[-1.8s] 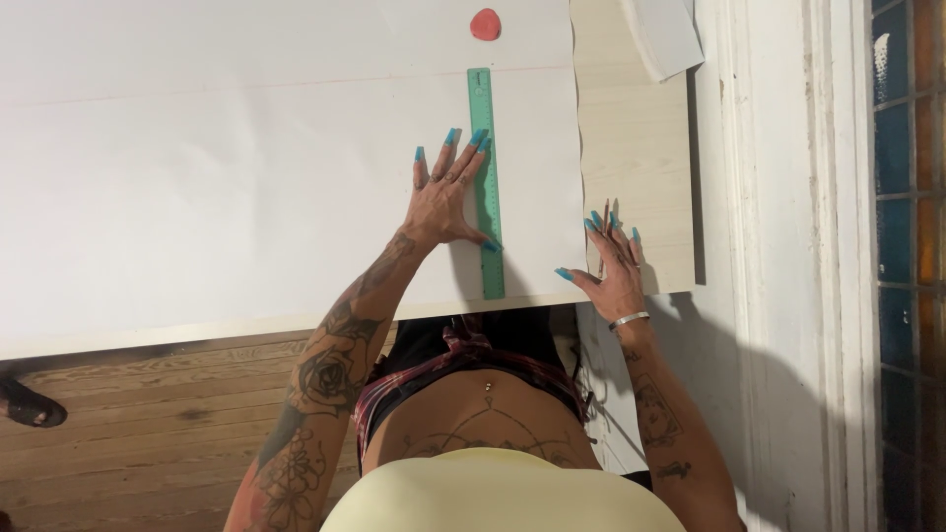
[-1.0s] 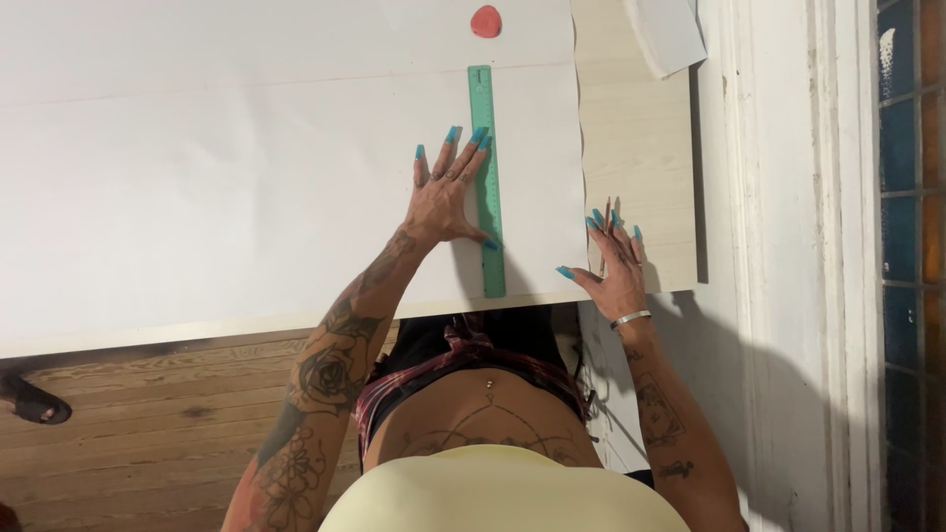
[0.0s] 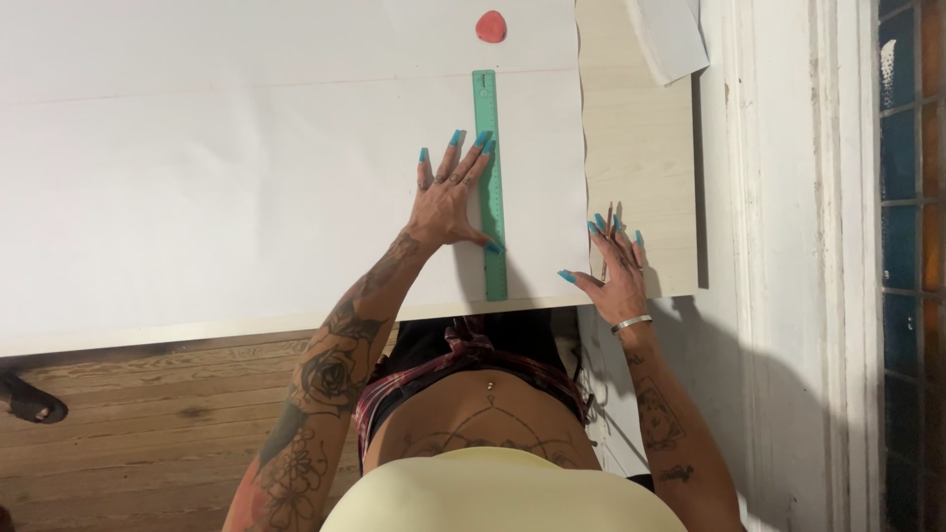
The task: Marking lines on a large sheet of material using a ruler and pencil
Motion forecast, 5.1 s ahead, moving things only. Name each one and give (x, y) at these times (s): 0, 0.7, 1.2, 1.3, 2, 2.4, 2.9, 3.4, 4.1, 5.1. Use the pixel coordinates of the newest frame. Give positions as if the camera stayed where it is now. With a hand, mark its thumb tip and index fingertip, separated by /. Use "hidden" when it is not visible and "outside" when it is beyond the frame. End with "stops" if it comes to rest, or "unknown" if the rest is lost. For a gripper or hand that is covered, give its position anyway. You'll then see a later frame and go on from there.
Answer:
green plastic ruler: (491, 185) (490, 184) (490, 185) (489, 186) (483, 188) (451, 204) (477, 189) stops
left hand: (497, 246)/(488, 152) (499, 246)/(488, 151) (496, 247)/(487, 152) (496, 247)/(487, 152) (487, 250)/(478, 157) (452, 265)/(446, 169) (480, 247)/(474, 154) (485, 243)/(476, 153) stops

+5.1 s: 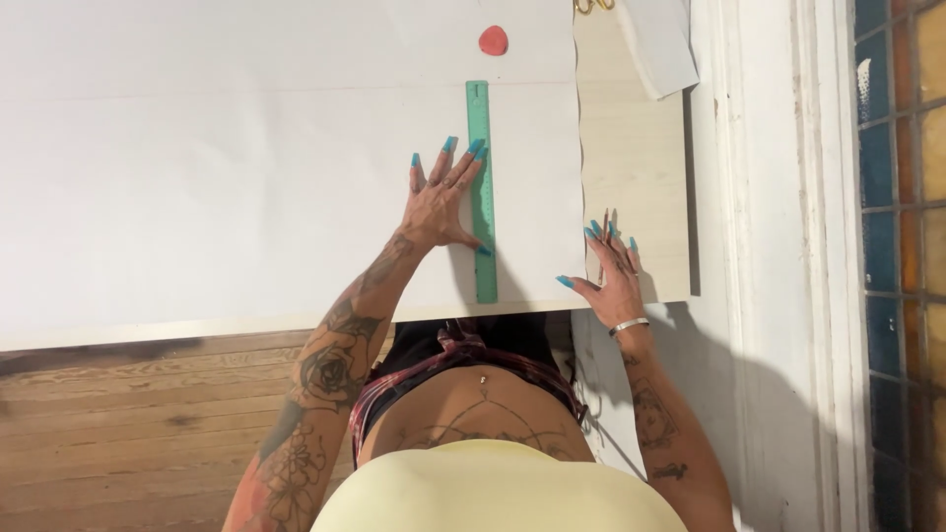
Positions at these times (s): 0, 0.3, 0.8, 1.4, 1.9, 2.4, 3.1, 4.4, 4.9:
brown pencil: (605, 241) (604, 242) (604, 242) (604, 242) (604, 241) (603, 241) (605, 242) (607, 240) (519, 109)
right hand: (564, 279)/(587, 233) (564, 278)/(586, 234) (562, 280)/(585, 237) (563, 281)/(586, 236) (562, 278)/(585, 235) (563, 279)/(586, 235) (563, 278)/(586, 235) (567, 268)/(588, 227) (525, 122)/(524, 105)

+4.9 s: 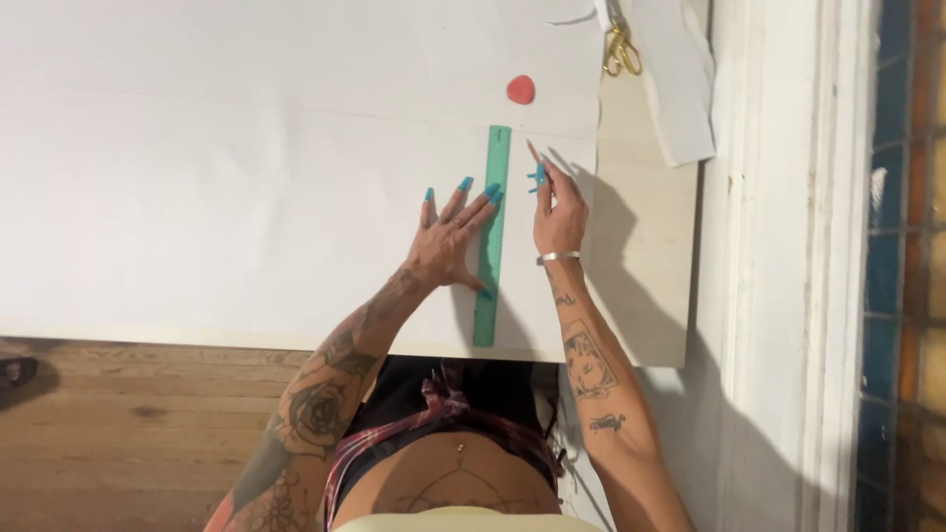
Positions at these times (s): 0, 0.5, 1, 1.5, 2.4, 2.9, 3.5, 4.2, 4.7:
green plastic ruler: (492, 236) (492, 233) (493, 231) (491, 230) (454, 281) (542, 275) (546, 285) (555, 276) (573, 274)
brown pencil: (540, 164) (524, 150) (519, 151) (513, 385) hidden hidden hidden hidden hidden
left hand: (491, 288)/(491, 205) (491, 288)/(493, 202) (489, 287)/(495, 200) (486, 292)/(491, 200) (500, 327)/(451, 250) (522, 291)/(503, 242) (505, 296)/(494, 255) (515, 266)/(519, 230) (527, 279)/(523, 243)
right hand: (544, 177)/(545, 161) (523, 164)/(523, 147) (521, 170)/(519, 153) (517, 401)/(514, 388) unknown

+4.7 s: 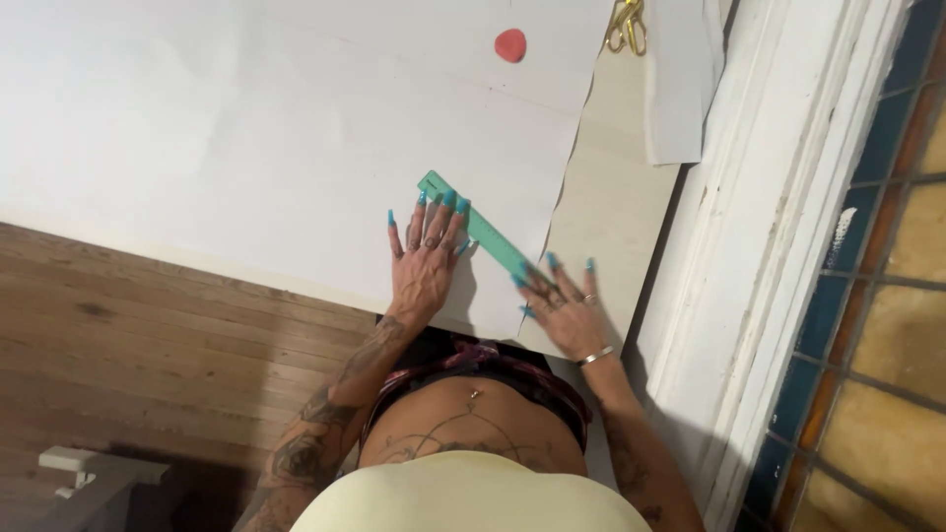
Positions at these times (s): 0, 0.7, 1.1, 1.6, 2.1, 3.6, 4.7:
green plastic ruler: (506, 254) (554, 262) (559, 263) (559, 263) (558, 263) (555, 267) (534, 331)
brown pencil: hidden (591, 278) (597, 276) (596, 277) (599, 277) (591, 280) (567, 350)
left hand: (459, 249)/(461, 211) (480, 286)/(492, 258) (479, 284)/(494, 259) (478, 285)/(491, 259) (478, 286)/(490, 260) (476, 288)/(485, 261) (445, 349)/(466, 329)
right hand: (524, 310)/(513, 284) (555, 302)/(563, 271) (559, 301)/(567, 270) (559, 301)/(567, 271) (559, 302)/(566, 271) (557, 305)/(562, 276) (547, 359)/(540, 340)

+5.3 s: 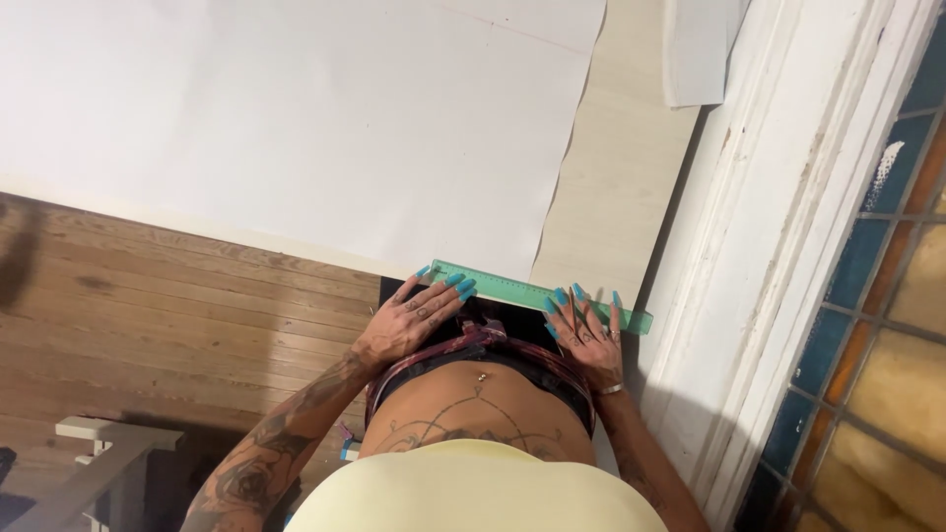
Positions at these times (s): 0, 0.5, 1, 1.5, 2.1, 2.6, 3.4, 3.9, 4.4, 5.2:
green plastic ruler: (540, 297) (540, 297) (539, 295) (539, 295) (540, 295) (540, 295) (580, 163) (598, 86) (606, 64) (603, 60)
brown pencil: (573, 313) (574, 312) (573, 310) (572, 311) (572, 310) (572, 310) (619, 163) (639, 85) (651, 67) (650, 67)
left hand: (441, 317)/(468, 297) (439, 315)/(465, 295) (440, 315)/(467, 295) (439, 315)/(467, 295) (440, 316)/(467, 296) (443, 317)/(466, 296) (496, 176)/(505, 153) (511, 110)/(522, 78) (513, 103)/(523, 66) (515, 98)/(524, 57)
right hand: (558, 322)/(544, 306) (552, 321)/(543, 303) (555, 322)/(543, 304) (552, 323)/(543, 303) (551, 323)/(541, 302) (551, 323)/(541, 303) (585, 202)/(588, 170) (602, 129)/(611, 95) (611, 105)/(618, 70) (602, 109)/(617, 70)

